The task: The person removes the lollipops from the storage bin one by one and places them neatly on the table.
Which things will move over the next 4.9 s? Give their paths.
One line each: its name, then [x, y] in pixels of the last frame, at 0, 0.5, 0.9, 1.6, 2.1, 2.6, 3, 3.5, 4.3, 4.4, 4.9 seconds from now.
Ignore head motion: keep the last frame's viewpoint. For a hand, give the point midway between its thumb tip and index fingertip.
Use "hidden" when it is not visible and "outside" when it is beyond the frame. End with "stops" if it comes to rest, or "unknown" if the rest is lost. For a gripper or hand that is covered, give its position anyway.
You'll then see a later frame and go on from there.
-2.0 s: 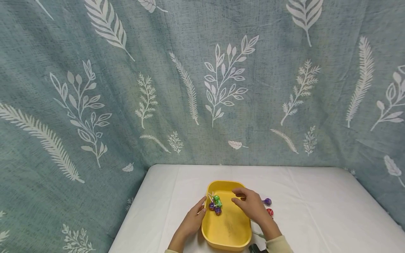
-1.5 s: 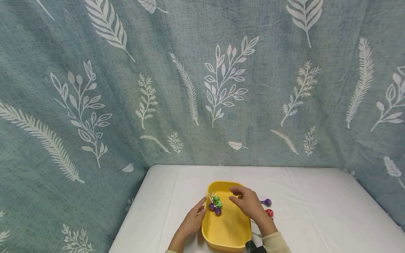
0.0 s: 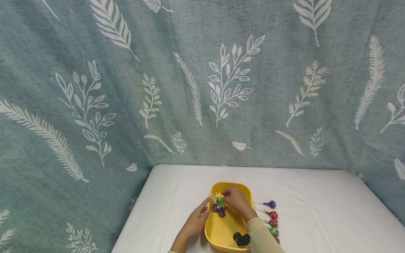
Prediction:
green lollipop: [219, 200] [220, 200] [219, 202] [224, 196] [235, 192] [241, 196] [246, 198] [256, 201] [274, 203] [276, 205] [287, 208]
right hand: [226, 194] [223, 197] [222, 200] [226, 194] [236, 189] [242, 194] [248, 195] [257, 196] [274, 199] [277, 200] [287, 203]

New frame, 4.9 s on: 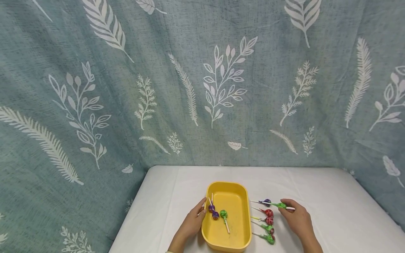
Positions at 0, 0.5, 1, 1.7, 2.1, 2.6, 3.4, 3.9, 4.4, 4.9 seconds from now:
green lollipop: [282, 206] [288, 210] stops
right hand: [282, 201] [289, 206] [291, 208] [294, 205] [288, 198] [275, 194] [253, 191] [242, 189] [232, 194] [229, 201]

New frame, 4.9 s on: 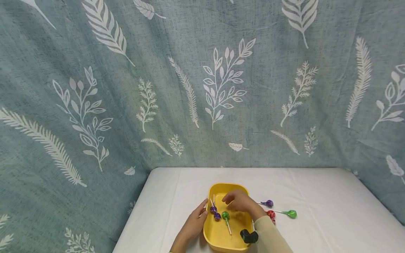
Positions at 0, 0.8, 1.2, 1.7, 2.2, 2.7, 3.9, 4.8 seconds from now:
green lollipop: [225, 216] [225, 217] [224, 219] [224, 213] [226, 208] [232, 205] [248, 201] [271, 206]
right hand: [230, 202] [227, 211] [226, 212] [227, 208] [228, 203] [234, 199] [252, 195] [273, 200]

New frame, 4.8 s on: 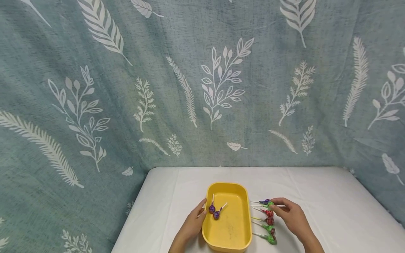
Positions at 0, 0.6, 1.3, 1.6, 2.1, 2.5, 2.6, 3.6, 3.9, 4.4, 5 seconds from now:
green lollipop: [270, 205] [282, 212] [292, 219] [293, 222] stops
right hand: [271, 200] [285, 206] [295, 214] [297, 216] [297, 215] [302, 211] [301, 210] [266, 196] [258, 193] [244, 190] [233, 191]

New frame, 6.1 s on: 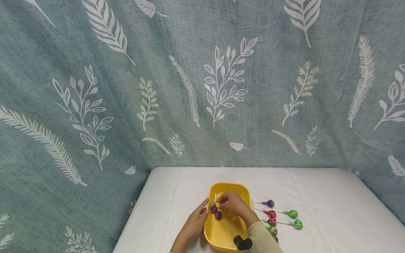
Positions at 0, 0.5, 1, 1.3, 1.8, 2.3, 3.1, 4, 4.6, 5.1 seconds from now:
purple lollipop: [218, 215] [218, 215] [218, 214] [219, 212] [222, 209] [222, 207] [227, 200] [234, 200] [240, 202] [247, 204]
right hand: [223, 202] [224, 209] [221, 210] [223, 210] [225, 207] [226, 204] [229, 197] [236, 196] [242, 198] [249, 200]

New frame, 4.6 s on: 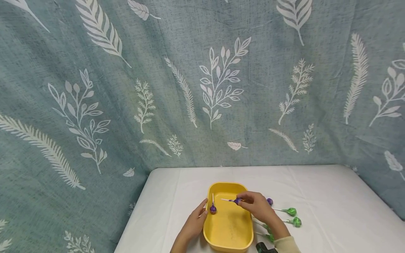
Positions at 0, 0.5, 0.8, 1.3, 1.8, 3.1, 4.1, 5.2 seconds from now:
purple lollipop: [238, 201] [245, 203] [251, 205] [262, 208] [270, 211] [294, 229] stops
right hand: [240, 197] [247, 199] [253, 201] [264, 205] [272, 208] [295, 223] [298, 225] [282, 207]

